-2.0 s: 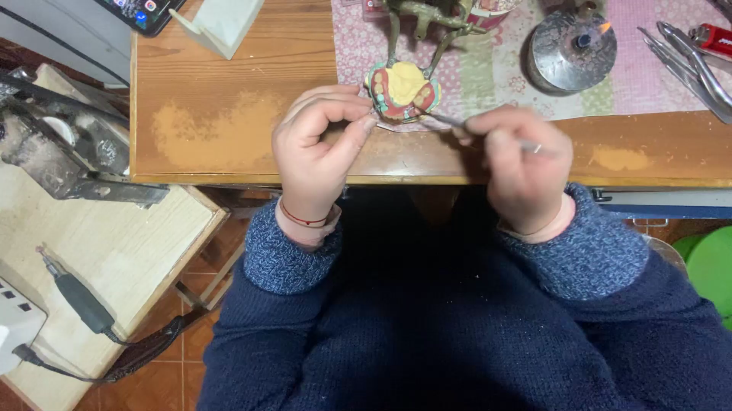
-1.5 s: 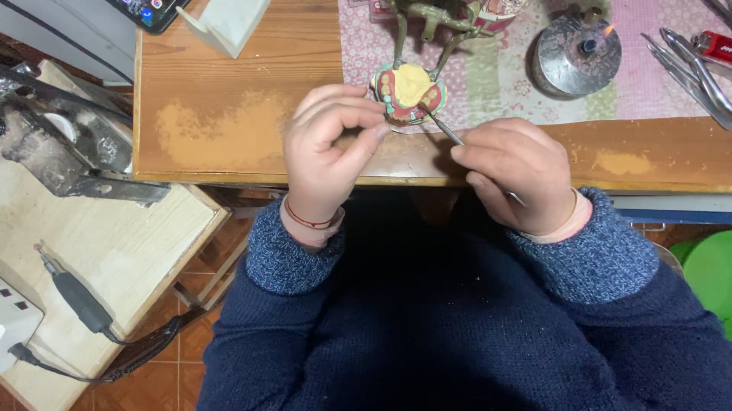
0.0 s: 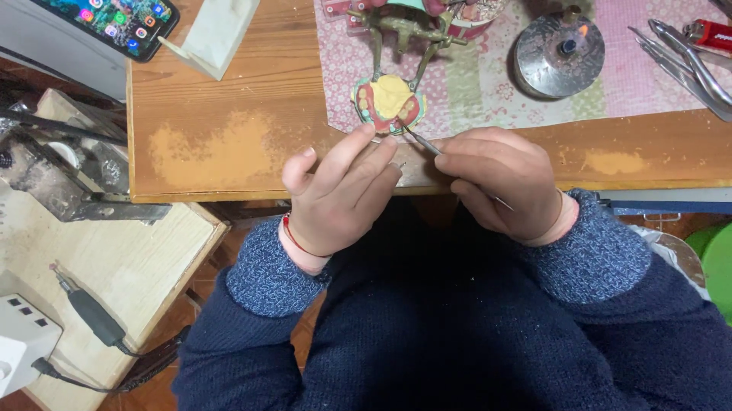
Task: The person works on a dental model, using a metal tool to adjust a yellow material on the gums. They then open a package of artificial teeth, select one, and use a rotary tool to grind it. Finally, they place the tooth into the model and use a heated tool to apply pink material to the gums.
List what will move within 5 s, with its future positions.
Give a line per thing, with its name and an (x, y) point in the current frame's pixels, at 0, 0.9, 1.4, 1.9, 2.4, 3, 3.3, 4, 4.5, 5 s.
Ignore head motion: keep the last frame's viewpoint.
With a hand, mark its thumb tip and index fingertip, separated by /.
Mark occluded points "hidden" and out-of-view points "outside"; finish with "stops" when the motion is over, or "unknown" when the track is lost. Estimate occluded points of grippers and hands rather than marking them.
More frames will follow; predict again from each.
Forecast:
metal wax carving tool: (453, 163) (648, 70) (625, 90) (615, 95) (615, 95) (615, 95) (615, 95) (615, 95) (615, 95) (626, 79)
left hand: (383, 172)/(395, 167) (379, 185)/(377, 177) (374, 155)/(364, 152) (384, 141)/(377, 146) (382, 136)/(372, 151) (386, 140)/(370, 144) (384, 137)/(362, 135) (386, 140)/(369, 123) (387, 144)/(375, 129) (395, 151)/(379, 130)
right hand: (448, 181)/(442, 162) (584, 183)/(590, 99) (615, 121)/(617, 117) (414, 134)/(419, 126) (399, 119)/(390, 106) (399, 120)/(391, 105) (398, 121)/(391, 109) (398, 131)/(394, 111) (418, 146)/(411, 116) (574, 98)/(585, 94)

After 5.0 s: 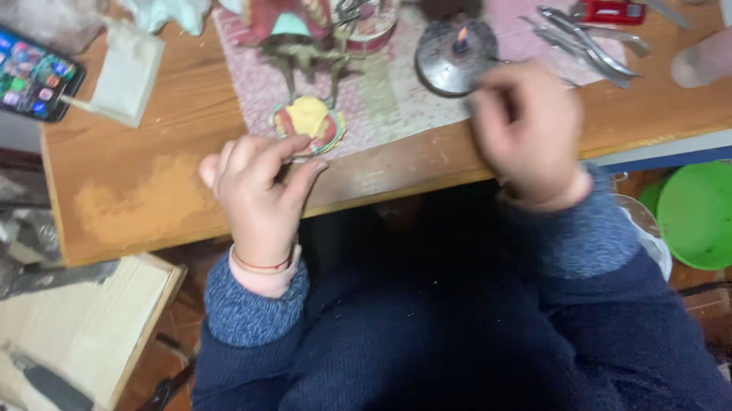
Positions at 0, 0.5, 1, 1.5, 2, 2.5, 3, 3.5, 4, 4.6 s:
metal wax carving tool: (513, 73) (523, 59) (375, 140) (379, 143) (367, 147) (358, 176) (361, 170) (368, 166) stops
left hand: (327, 164)/(306, 147) (319, 160)/(301, 141) (320, 157)/(302, 134) (320, 143)/(305, 153) (320, 158)/(299, 129) (313, 167)/(297, 146) (311, 164)/(297, 147) (318, 162)/(299, 150) stops
right hand: (481, 94)/(489, 89) (531, 100)/(520, 84) (389, 145)/(381, 132) (386, 145)/(380, 137) (376, 152)/(363, 118) (352, 165)/(351, 163) (360, 158)/(349, 161) (362, 157)/(355, 166) (361, 158)/(358, 168) (358, 163)/(357, 173)

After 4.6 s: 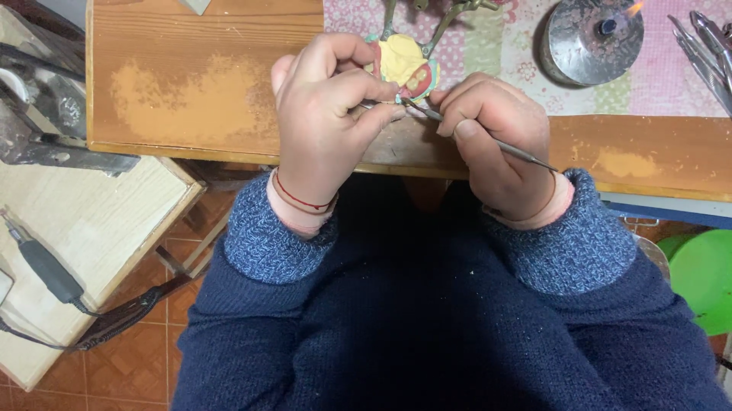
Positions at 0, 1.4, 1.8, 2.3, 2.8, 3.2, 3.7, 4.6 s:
metal wax carving tool: (482, 135) (479, 138) (510, 129) (503, 113) (697, 91) (682, 94) (643, 87) (643, 87)
dental model on metal articulator: (401, 50) (401, 50) (401, 50) (401, 50) (401, 50) (401, 50) (401, 50) (365, 60)
left hand: (406, 112)/(391, 92) (407, 116)/(392, 94) (405, 118)/(390, 94) (406, 121)/(393, 94) (414, 124)/(395, 75) (377, 111)/(358, 72) outside outside
right hand: (459, 124)/(450, 135) (458, 126)/(451, 140) (497, 120)/(479, 124) (496, 110)/(476, 114) (692, 84)/(698, 78) (693, 108)/(703, 98) (706, 80)/outside outside

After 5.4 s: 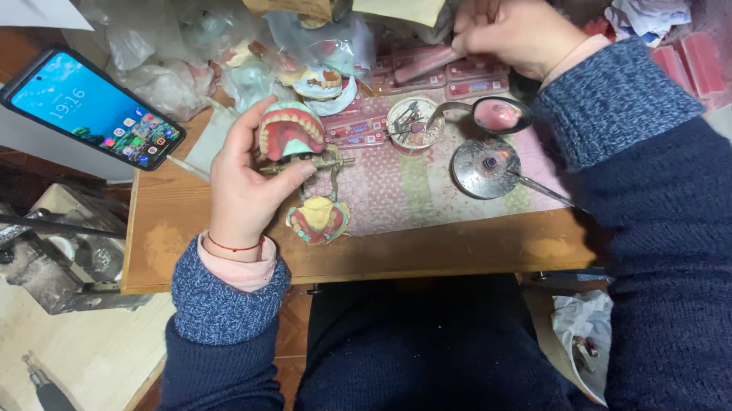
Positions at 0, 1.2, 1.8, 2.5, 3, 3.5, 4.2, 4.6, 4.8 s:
dental model on metal articulator: (318, 207) (311, 194) (297, 203) stops
clear and red artificial teeth case: (429, 63) (579, 69) (490, 231) (471, 244) (470, 242) (464, 242) (445, 239) stops
left hand: (314, 167)/(274, 100) (318, 159)/(285, 108) (457, 264)/(458, 223) (460, 256)/(450, 242) (458, 259)/(462, 220) (455, 255)/(460, 217) (445, 252)/(441, 216) stops
right hand: (457, 48)/(461, 43) (640, 44)/(631, 50) (516, 214)/(516, 213) (488, 251)/(488, 233) (487, 224)/(493, 226) (480, 240)/(484, 237) (461, 247)/(476, 245) stops

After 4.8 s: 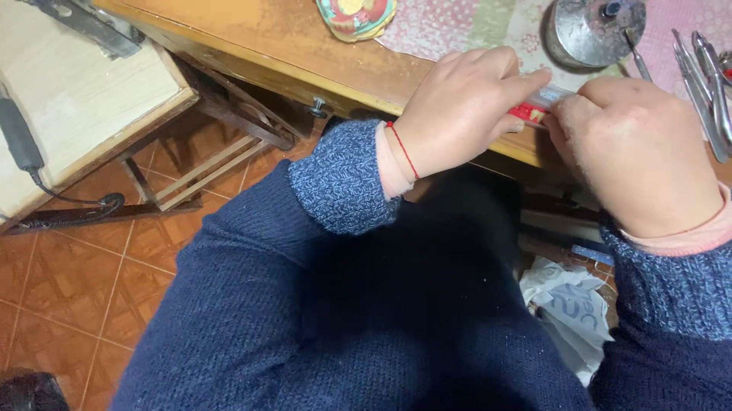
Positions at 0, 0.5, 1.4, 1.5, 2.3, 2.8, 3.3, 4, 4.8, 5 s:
clear and red artificial teeth case: (534, 107) (535, 109) (534, 108) (533, 107) (537, 113) (559, 116) (559, 126) (687, 73) hidden hidden
single artificial tooth: hidden hidden (550, 116) (550, 116) (553, 125) (619, 148) hidden hidden (686, 102) (686, 102)
left hand: (518, 129)/(547, 76) (519, 129)/(546, 75) (518, 127)/(547, 70) (519, 127)/(547, 70) (518, 131)/(548, 78) (520, 140)/(550, 79) (524, 131)/(537, 111) (502, 147)/(531, 121) (481, 148)/(505, 124) (482, 148)/(502, 128)
right hand: (553, 124)/(575, 127) (555, 126)/(570, 124) (545, 131)/(553, 113) (545, 129)/(551, 115) (550, 137)/(566, 120) (623, 146)/(636, 142) (579, 149)/(589, 137) (718, 119)/outside unknown

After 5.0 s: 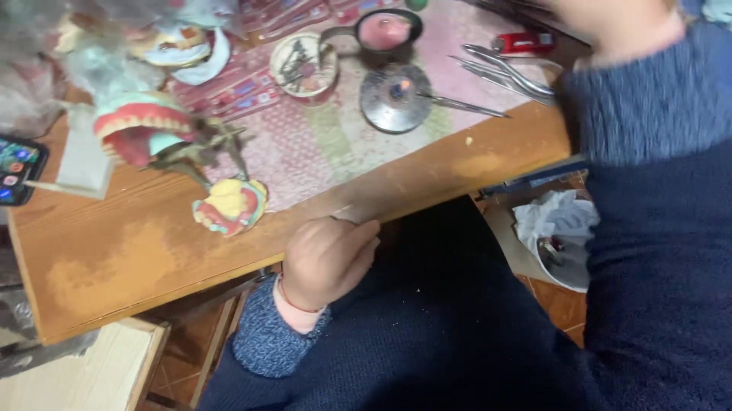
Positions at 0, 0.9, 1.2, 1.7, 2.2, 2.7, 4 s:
single artificial tooth: (469, 142) (390, 294) (361, 349) outside outside hidden hidden
dark rotary tool handpiece: outside outside outside outside outside outside (154, 393)
left hand: (376, 243)/(376, 227) (379, 260)/(375, 252) (360, 309)/(366, 291) (298, 392)/(284, 396) outside outside outside

